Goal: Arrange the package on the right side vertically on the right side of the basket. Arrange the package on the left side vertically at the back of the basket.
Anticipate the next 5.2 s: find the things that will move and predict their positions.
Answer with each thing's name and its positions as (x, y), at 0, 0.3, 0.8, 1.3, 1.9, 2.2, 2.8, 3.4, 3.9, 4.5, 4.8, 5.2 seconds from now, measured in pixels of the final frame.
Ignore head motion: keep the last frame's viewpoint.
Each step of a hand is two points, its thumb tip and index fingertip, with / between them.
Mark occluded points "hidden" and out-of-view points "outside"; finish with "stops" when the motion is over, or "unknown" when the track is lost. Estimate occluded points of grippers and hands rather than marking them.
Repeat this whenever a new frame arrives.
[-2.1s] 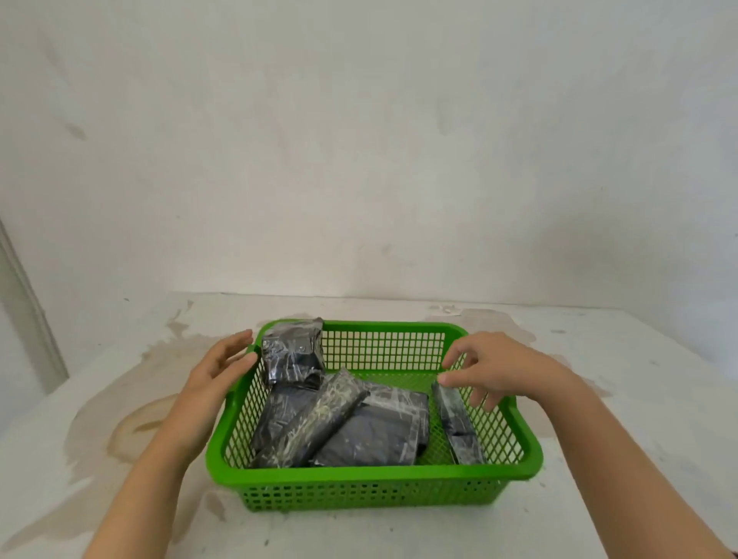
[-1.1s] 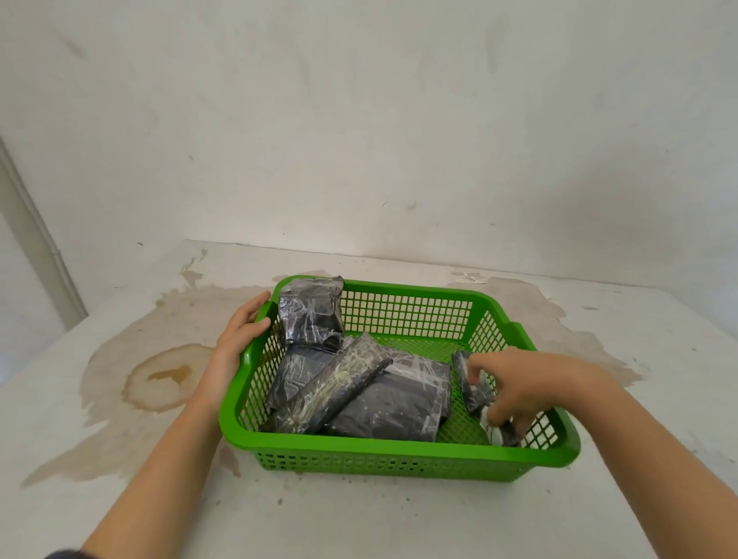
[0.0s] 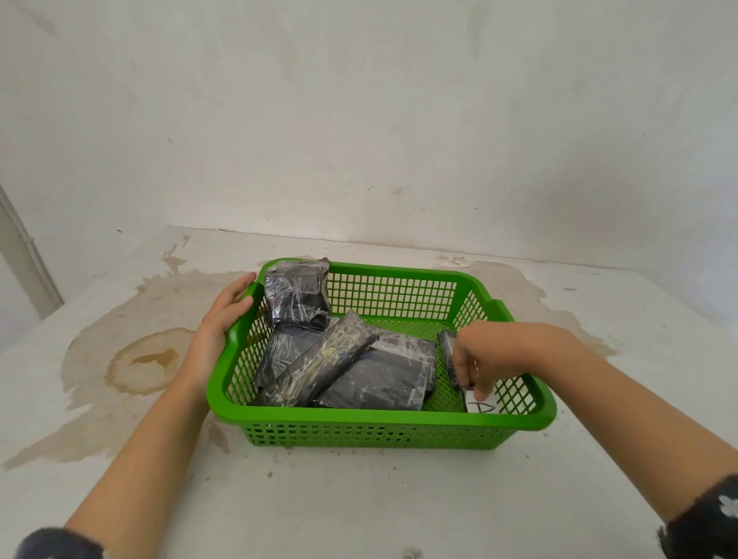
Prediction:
small black package with green A: (450, 355) (455, 360) (462, 363) (458, 326) (461, 356) (462, 359) (463, 364) stops
long narrow black package: (319, 362) (319, 362) (319, 362) (319, 362) (319, 362) (319, 362) (319, 362) (332, 353) (398, 279) (415, 288) (414, 312) (413, 324)
left hand: (254, 301)/(264, 273) (255, 302)/(265, 273) (255, 303)/(264, 276) (258, 303)/(263, 275) (254, 304)/(265, 277) (252, 303)/(261, 276) (255, 299)/(260, 269) (369, 388)/(360, 324) (425, 265)/(452, 241) (440, 309)/(447, 273) (439, 319)/(437, 296) (428, 335)/(428, 310)
right hand: (473, 398)/(461, 388) (467, 381)/(456, 368) (448, 376)/(436, 335) (455, 312)/(444, 292) (447, 329)/(435, 324) (451, 336)/(438, 328) (452, 367)/(440, 328) (501, 322)/(491, 299) (501, 332)/(498, 302) (497, 334)/(497, 303) stops

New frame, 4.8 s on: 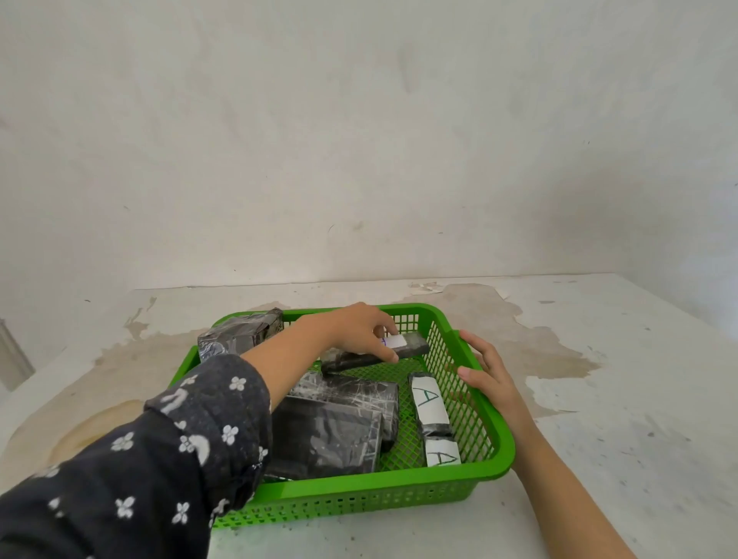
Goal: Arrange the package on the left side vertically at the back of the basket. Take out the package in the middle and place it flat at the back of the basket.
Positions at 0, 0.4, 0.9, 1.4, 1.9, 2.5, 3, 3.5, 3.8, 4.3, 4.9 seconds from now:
thick black wrapped package: (239, 337) (239, 337) (239, 337) (257, 345) (396, 334) (519, 311) (509, 353) stops
flat black package with black A: (340, 391) (340, 391) (340, 391) (340, 391) (340, 391) (340, 391) (340, 391) (340, 391) (328, 390) (325, 377) (317, 275)
flat black package with blue A: (306, 437) (306, 437) (306, 437) (306, 437) (306, 437) (306, 437) (287, 440) (284, 442) (287, 444) (285, 446) (289, 450)
left hand: (399, 357)/(398, 331) (394, 373)/(393, 347) (401, 349)/(388, 337) (261, 383)/(263, 343) (365, 301)/(375, 312) (381, 355)/(384, 340) (301, 451)/(318, 400) (298, 452)/(305, 409) (301, 412)/(314, 406) (284, 425)/(296, 414) (206, 266)/(250, 290)
right hand: (453, 370)/(452, 334) (453, 371)/(452, 334) (453, 371)/(451, 334) (456, 367)/(452, 334) (478, 362)/(499, 312) (512, 339)/(541, 308) (493, 367)/(527, 344) (379, 374)/(373, 343) (351, 401)/(362, 376) (353, 364)/(359, 343) (379, 303)/(376, 263)

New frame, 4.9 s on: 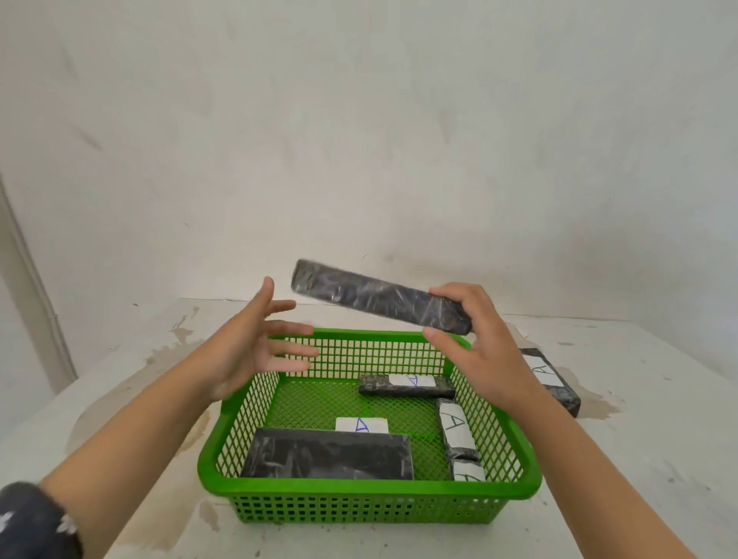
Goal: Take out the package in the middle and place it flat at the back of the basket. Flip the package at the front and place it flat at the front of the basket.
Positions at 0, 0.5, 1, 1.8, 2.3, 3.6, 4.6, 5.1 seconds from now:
flat black package with black A: (381, 297) (373, 302) (381, 335) (371, 405) stops
flat black package with blue A: (330, 455) (330, 455) (330, 455) (330, 455) (330, 455) (368, 371) (368, 411) (372, 451)
left hand: (280, 282)/(307, 306) (314, 332)/(308, 284) (366, 385)/(379, 294) (362, 426)/(390, 382) (373, 420)/(387, 390) (327, 373)/(344, 333) (326, 430)/(347, 364) (329, 460)/(332, 408)
right hand: (426, 327)/(427, 292) (429, 322)/(461, 265) (426, 327)/(440, 297) (482, 376)/(478, 379) (481, 375)/(476, 379) (475, 335)/(472, 327) (421, 393)/(419, 389) (417, 446)/(417, 425)

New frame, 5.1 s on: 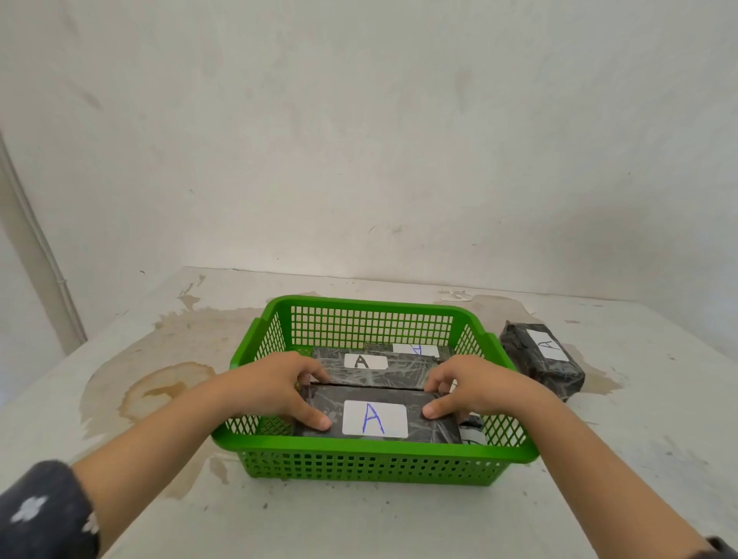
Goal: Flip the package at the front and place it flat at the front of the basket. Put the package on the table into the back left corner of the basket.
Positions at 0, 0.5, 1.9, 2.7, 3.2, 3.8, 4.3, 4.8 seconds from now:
thick black wrapped package: (542, 358) (542, 358) (521, 331) (327, 285) (305, 308) (301, 297) (305, 329) (303, 333)
left hand: (334, 423)/(337, 375) (333, 422)/(334, 362) (247, 338)/(257, 318) (355, 318)/(323, 274) (291, 278)/(316, 283) (264, 326)/(279, 316) stops
right hand: (420, 413)/(421, 394) (418, 416)/(408, 368) (520, 331)/(540, 320) (378, 291)/(353, 276) (322, 337)/(303, 275) (304, 326)/(308, 280) (312, 349)/(298, 316) (318, 342)/(304, 319)

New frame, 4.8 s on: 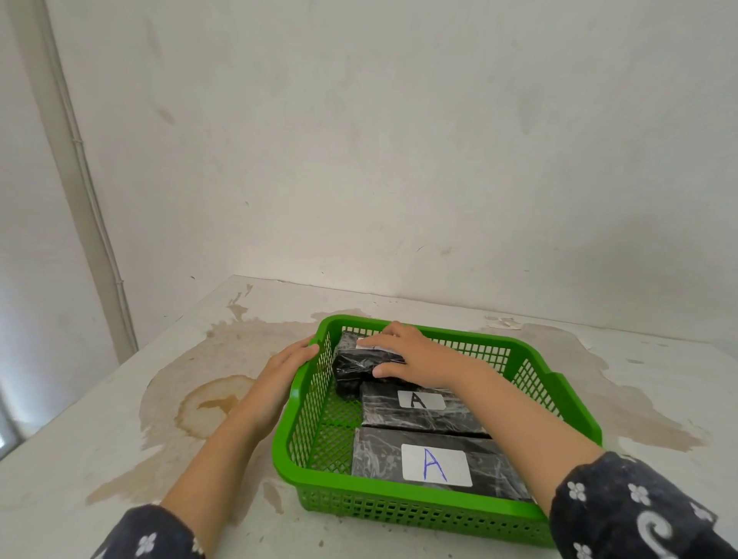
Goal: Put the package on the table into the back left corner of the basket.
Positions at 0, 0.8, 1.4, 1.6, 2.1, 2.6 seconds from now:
green plastic basket: (436, 430) (436, 430) (436, 432) (440, 432) (442, 397) (443, 391)
thick black wrapped package: (370, 362) (403, 374) stops
left hand: (318, 346)/(331, 335) (299, 358)/(308, 347) (299, 474)/(293, 403) (295, 465)/(297, 402) (328, 417)/(320, 367) (354, 353)/(332, 311)
right hand: (372, 367)/(357, 341) (415, 362)/(397, 335) (566, 451)/(587, 417) (571, 471)/(586, 422) (559, 429)/(565, 410) (559, 380)/(574, 361)

